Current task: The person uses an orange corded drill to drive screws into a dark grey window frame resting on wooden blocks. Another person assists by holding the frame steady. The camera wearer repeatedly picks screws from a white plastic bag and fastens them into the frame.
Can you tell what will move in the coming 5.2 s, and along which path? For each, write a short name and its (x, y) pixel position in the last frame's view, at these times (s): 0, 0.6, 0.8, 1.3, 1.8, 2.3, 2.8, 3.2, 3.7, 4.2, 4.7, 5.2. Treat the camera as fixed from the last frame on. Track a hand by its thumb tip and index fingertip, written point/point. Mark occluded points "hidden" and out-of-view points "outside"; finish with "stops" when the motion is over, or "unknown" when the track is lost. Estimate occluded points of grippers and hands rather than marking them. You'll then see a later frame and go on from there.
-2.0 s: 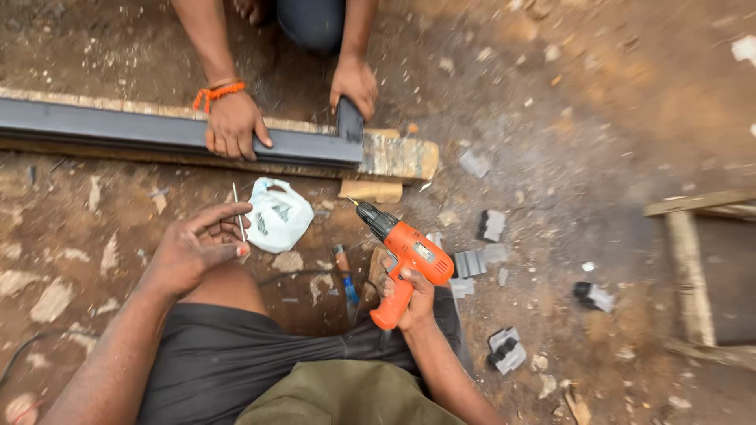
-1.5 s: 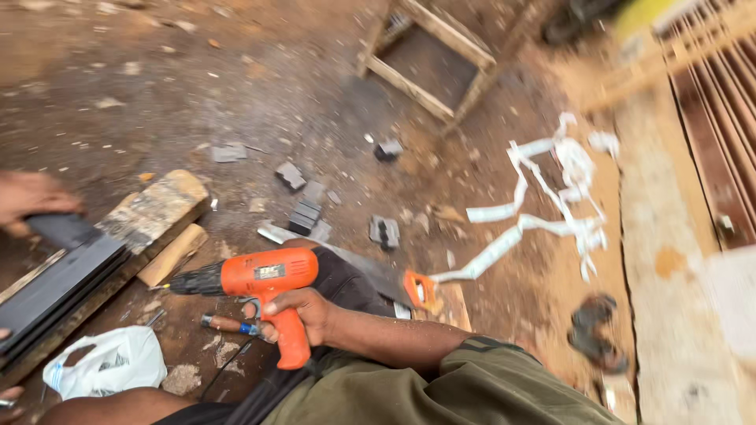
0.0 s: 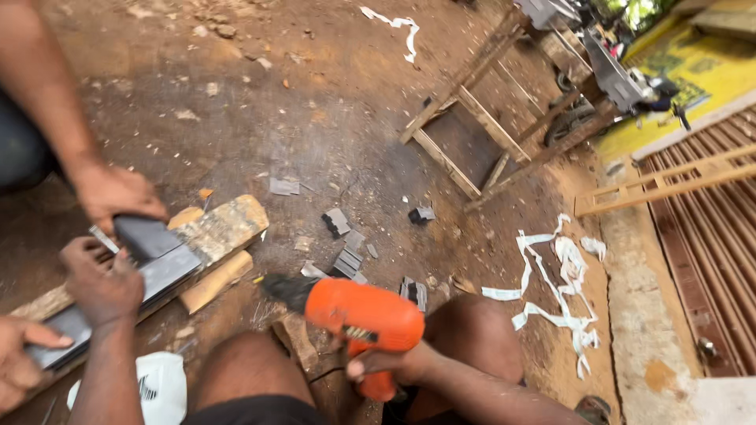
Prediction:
orange corded drill: (354, 314) (347, 353) (334, 365) (339, 363) (320, 365) (303, 361) (290, 346) stops
long silver screw: (104, 240) (95, 276) (78, 317) (179, 285) (193, 285) (192, 266) (212, 249) (211, 253) (206, 265) (213, 269) (209, 267) (210, 273)
left hand: (117, 254)/(100, 243) (114, 287)/(112, 294) (145, 303)/(135, 295) (207, 290)/(217, 282) (213, 293)/(221, 292) (220, 279)/(228, 282) (228, 261)/(243, 268) (229, 269)/(237, 267) (219, 275)/(232, 278) stops
right hand: (355, 368)/(343, 340) (387, 338)/(365, 296) (375, 327)/(359, 280) (340, 376)/(337, 320) (347, 379)/(331, 329) (328, 372)/(303, 328) (309, 363)/(291, 313) (308, 351)/(285, 314) (307, 346)/(279, 319) (304, 349)/(279, 319) (305, 349)/(277, 324) (306, 348)/(277, 325)

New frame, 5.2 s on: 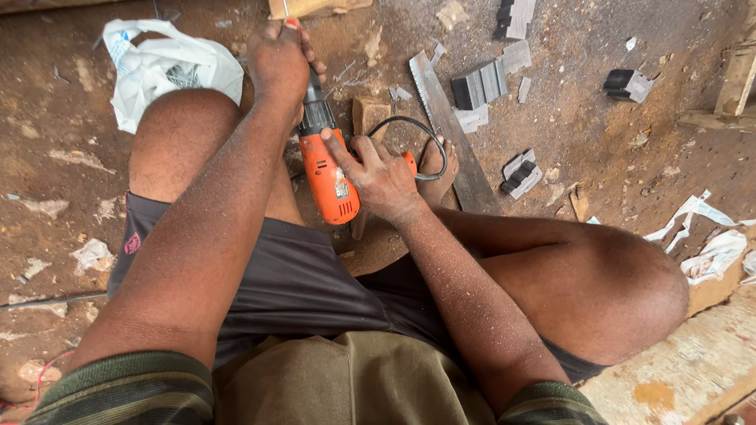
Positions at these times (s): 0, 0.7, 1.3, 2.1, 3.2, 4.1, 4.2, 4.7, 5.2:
orange corded drill: (327, 165) (326, 165) (327, 165) (324, 162) (313, 147) (322, 167) stops
long silver screw: (286, 8) (285, 13) (283, 14) hidden hidden (288, 21) (289, 16) (288, 30) (291, 32)
left hand: (290, 26)/(304, 37) (288, 24)/(303, 36) (286, 28)/(299, 38) (290, 27)/(298, 36) (287, 14)/(297, 29) (340, 103)/(316, 117) (342, 108)/(325, 123) (330, 112)/(317, 116) (331, 107)/(316, 111)
right hand: (345, 175)/(328, 132) (346, 173)/(327, 130) (346, 172)/(325, 132) (347, 169)/(320, 133) (343, 154)/(309, 116) (353, 174)/(328, 137) (353, 176)/(328, 140) (353, 174)/(325, 142) (356, 170)/(323, 142)

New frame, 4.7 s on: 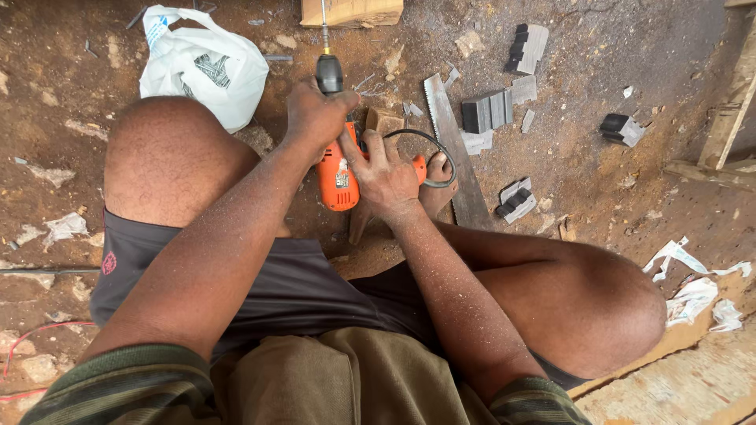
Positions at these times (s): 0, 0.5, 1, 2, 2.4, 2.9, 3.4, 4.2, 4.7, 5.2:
orange corded drill: (337, 153) (338, 152) (336, 151) (333, 146) (333, 145) (336, 144) (335, 140) (332, 134) (329, 132) (321, 136)
left hand: (352, 100)/(338, 103) (354, 95)/(339, 98) (349, 95)/(336, 92) (347, 87)/(332, 90) (318, 99)/(335, 127) (318, 94)/(336, 129) (318, 91)/(335, 126) (315, 88)/(332, 126) (302, 79)/(323, 101) (297, 76)/(327, 95)
right hand: (366, 164)/(344, 128) (370, 160)/(342, 128) (365, 162)/(338, 127) (363, 159)/(331, 126) (361, 155)/(332, 117) (366, 150)/(335, 115) (365, 146)/(335, 113) (362, 143)/(333, 108) (358, 146)/(324, 105) (352, 164)/(316, 110)

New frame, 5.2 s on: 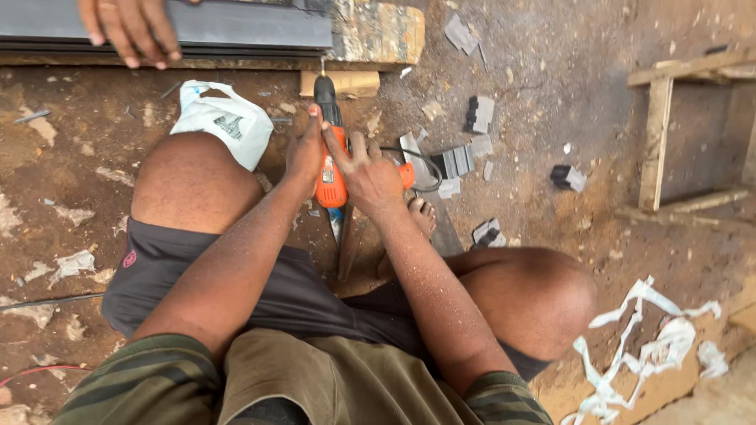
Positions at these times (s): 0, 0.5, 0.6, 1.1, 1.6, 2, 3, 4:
left hand: (314, 112)/(334, 132) (318, 115)/(332, 147) (316, 113)/(332, 145) (315, 114)/(330, 145) (321, 113)/(329, 149) (324, 116)/(327, 155) (329, 107)/(318, 149) (328, 109)/(321, 153)
right hand: (357, 176)/(331, 129) (351, 171)/(332, 131) (351, 170)/(331, 131) (349, 171)/(330, 131) (350, 171)/(335, 130) (350, 172)/(338, 131) (349, 169)/(341, 125) (340, 170)/(339, 125)

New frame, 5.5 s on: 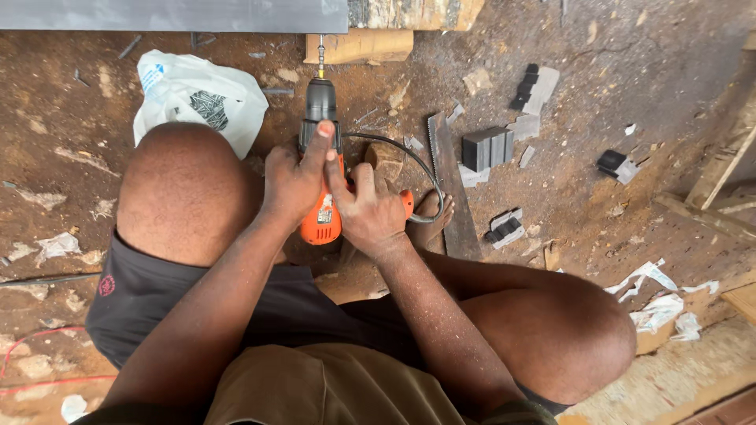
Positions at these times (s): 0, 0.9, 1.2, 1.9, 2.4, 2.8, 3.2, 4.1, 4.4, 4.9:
orange corded drill: (321, 183) (322, 183) (317, 183) (324, 217) (436, 143) (431, 126) (425, 117) (419, 134) (424, 124) (432, 101)
dark grey window frame: (171, 14) (171, 14) (171, 14) (117, 6) (81, 11) (11, 46) (44, 39) (33, 35) (22, 39) outside
left hand: (328, 129)/(323, 166) (323, 126)/(324, 157) (317, 114)/(319, 136) (110, 75)/outside (34, 55)/outside (32, 69)/outside (111, 26)/outside (90, 41)/outside (31, 49)/outside (56, 56)/outside
right hand: (347, 194)/(332, 153) (346, 194)/(326, 154) (347, 199)/(319, 153) (350, 236)/(333, 198) (426, 174)/(465, 124) (423, 163)/(454, 111) (424, 149)/(453, 105) (407, 148)/(448, 122) (414, 151)/(457, 116) (421, 141)/(460, 103)

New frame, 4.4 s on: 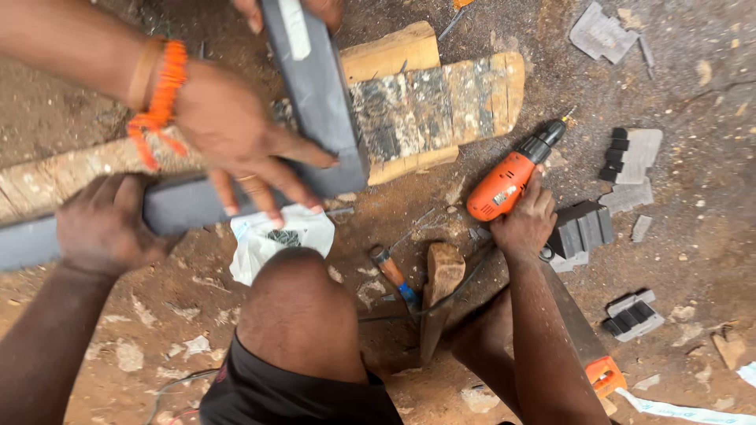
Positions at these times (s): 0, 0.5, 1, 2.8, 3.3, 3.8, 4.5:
orange corded drill: (508, 181) (514, 152) (521, 147) (501, 184) stops
dark grey window frame: (177, 204) (162, 216) (152, 210) (199, 226) hidden hidden outside
wooden club mallet: (439, 293) (439, 293) (439, 293) (439, 293) (439, 293) (445, 350) outside
left hand: (180, 216)/(144, 187) (193, 220)/(142, 176) (189, 201)/(143, 154) (212, 220)/(194, 171) unknown
right hand: (500, 211)/(546, 169) (506, 203)/(545, 159) (509, 196)/(542, 160) (506, 158)/(516, 128) (472, 257)/(477, 250) (437, 347)/(439, 332) outside

